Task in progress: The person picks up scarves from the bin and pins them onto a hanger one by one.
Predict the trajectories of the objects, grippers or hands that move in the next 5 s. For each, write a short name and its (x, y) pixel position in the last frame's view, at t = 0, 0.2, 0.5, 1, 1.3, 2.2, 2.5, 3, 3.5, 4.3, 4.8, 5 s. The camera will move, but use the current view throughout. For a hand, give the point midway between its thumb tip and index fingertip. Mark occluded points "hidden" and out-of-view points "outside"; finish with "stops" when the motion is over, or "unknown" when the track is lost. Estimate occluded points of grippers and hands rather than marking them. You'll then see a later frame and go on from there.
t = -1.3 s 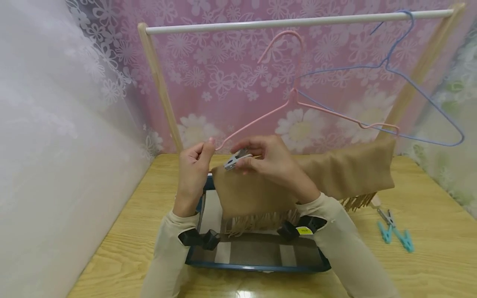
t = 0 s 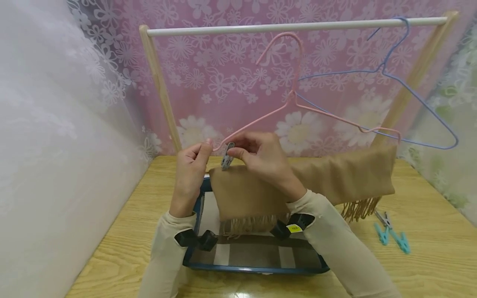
pink wire hanger: (291, 100) (293, 102) (291, 106) (259, 97) (252, 95) (266, 102) (262, 101) (261, 96) (257, 98) stops
tan fringed scarf: (307, 182) (303, 180) (298, 187) (259, 184) (266, 176) (275, 187) (271, 184) (272, 182) (268, 181) stops
gray clothespin: (227, 157) (223, 164) (215, 173) (190, 163) (185, 155) (191, 154) (187, 153) (187, 153) (185, 155) stops
gray clothespin: (385, 220) (385, 220) (385, 220) (385, 220) (385, 220) (384, 208) (399, 162) (368, 147) (317, 225) (341, 181) (355, 154) (359, 151)
left hand: (214, 153) (215, 153) (210, 153) (185, 149) (179, 141) (191, 139) (185, 139) (183, 139) (182, 140) (180, 141) stops
right hand: (233, 147) (225, 152) (214, 159) (267, 167) (377, 174) (384, 208) (398, 161) (372, 146) (346, 178) (299, 252) (363, 150) (365, 149)

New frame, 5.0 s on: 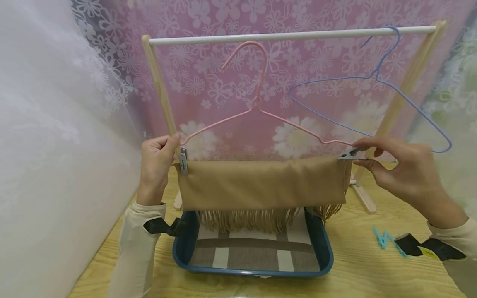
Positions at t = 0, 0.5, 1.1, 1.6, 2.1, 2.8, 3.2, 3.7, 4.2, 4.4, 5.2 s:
pink wire hanger: (256, 107) (261, 113) (265, 122) (264, 122) (256, 106) (266, 103) (267, 100) (279, 106) (284, 109) (284, 110) (285, 113)
tan fringed scarf: (263, 186) (262, 189) (259, 188) (258, 187) (262, 185) (273, 186) (281, 193) (282, 193) (290, 197) stops
gray clothespin: (183, 160) (183, 162) (180, 161) (177, 160) (179, 157) (187, 153) (192, 152) (202, 151) (210, 152) stops
gray clothespin: (352, 154) (351, 162) (343, 162) (341, 166) (348, 165) (359, 163) (370, 168) (370, 172) (375, 181) (375, 185) hidden
left hand: (179, 146) (178, 149) (170, 151) (168, 149) (172, 146) (183, 141) (190, 136) (202, 136) (209, 138) (212, 140) (213, 140)
right hand: (357, 152) (355, 162) (353, 163) (350, 162) (343, 156) (359, 156) (375, 155) (372, 155) (365, 164) stops

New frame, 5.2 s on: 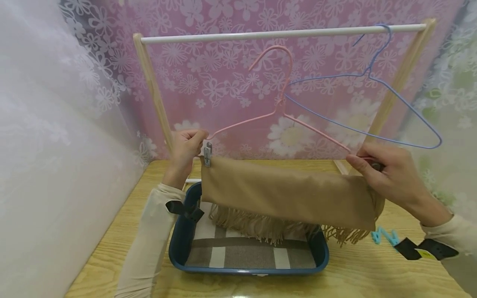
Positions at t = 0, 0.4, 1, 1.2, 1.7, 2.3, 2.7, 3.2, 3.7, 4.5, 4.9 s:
pink wire hanger: (279, 111) (285, 114) (297, 97) (303, 88) (307, 78) (319, 44) (292, 50) (276, 73) (272, 77) stops
tan fringed scarf: (288, 196) (293, 198) (301, 183) (306, 178) (310, 171) (318, 142) (304, 137) (290, 150) (278, 148) stops
gray clothespin: (207, 153) (213, 157) (223, 138) (228, 129) (232, 120) (244, 91) (239, 92) (229, 112) (224, 105) stops
gray clothespin: hidden hidden hidden hidden (391, 165) (395, 134) (364, 124) hidden hidden (328, 143) (329, 142)
cream and brown plaid scarf: (249, 248) (249, 248) (249, 248) (249, 248) (249, 248) (249, 248) (246, 232) (247, 231) (248, 230) (258, 236) (259, 238)
dark blue plastic bin: (249, 241) (249, 241) (249, 241) (249, 241) (249, 241) (249, 241) (245, 229) (246, 228) (248, 227) (258, 233) (258, 235)
left hand: (207, 140) (213, 143) (194, 187) (190, 200) (185, 201) (188, 204) (188, 204) (187, 204) (187, 205) (197, 206) (196, 208)
right hand: (356, 163) (362, 162) (372, 154) (377, 148) (380, 139) (388, 107) (356, 99) (336, 116) (326, 125) (333, 130) (334, 131)

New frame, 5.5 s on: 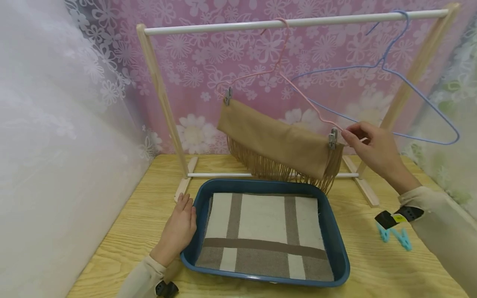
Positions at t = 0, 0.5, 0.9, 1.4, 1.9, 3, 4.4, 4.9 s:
cream and brown plaid scarf: (265, 236) (265, 236) (265, 236) (265, 236) (265, 236) (265, 236) (258, 187) (258, 193)
left hand: (199, 203) (240, 205) (274, 193) (279, 194) (283, 205) (276, 219) (268, 167) (270, 164)
right hand: (347, 134) (349, 195) (332, 212) (327, 211) (327, 211) (327, 211) (332, 212) (340, 213)

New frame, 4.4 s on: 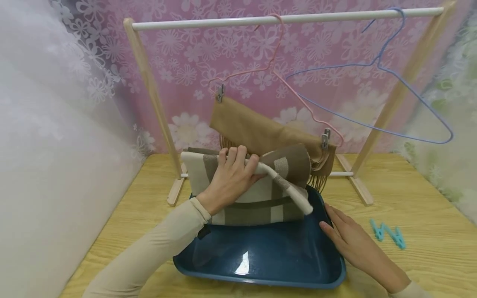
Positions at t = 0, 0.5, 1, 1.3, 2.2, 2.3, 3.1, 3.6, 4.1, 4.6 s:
cream and brown plaid scarf: (252, 189) (252, 195) (243, 191) (241, 194) (243, 197) (243, 198) (243, 198) stops
blue wire hanger: (376, 64) (376, 64) (376, 64) (376, 64) (374, 65) (374, 65) (387, 47) (395, 45) (404, 50) (416, 55)
left hand: (263, 168) (264, 164) (252, 154) (250, 156) (250, 158) (251, 158) stops
right hand: (327, 212) (335, 213) (395, 163) (442, 126) (424, 116) (428, 114) (441, 104) (452, 106) unknown

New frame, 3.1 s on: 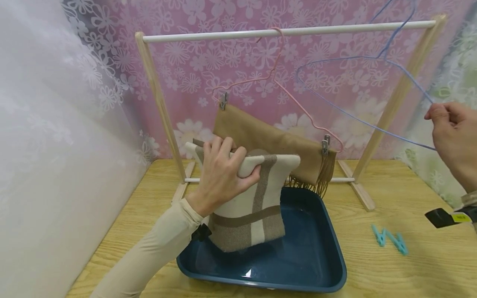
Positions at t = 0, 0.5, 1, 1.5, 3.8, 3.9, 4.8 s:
cream and brown plaid scarf: (245, 199) (246, 199) (246, 200) (248, 200) (261, 239) (259, 229) (262, 214)
blue wire hanger: (382, 56) (389, 55) (397, 60) (408, 65) (257, 168) (265, 161) (259, 147)
left hand: (254, 163) (255, 163) (254, 164) (255, 164) (274, 215) (268, 228) (260, 209)
right hand: (434, 110) (444, 113) unknown

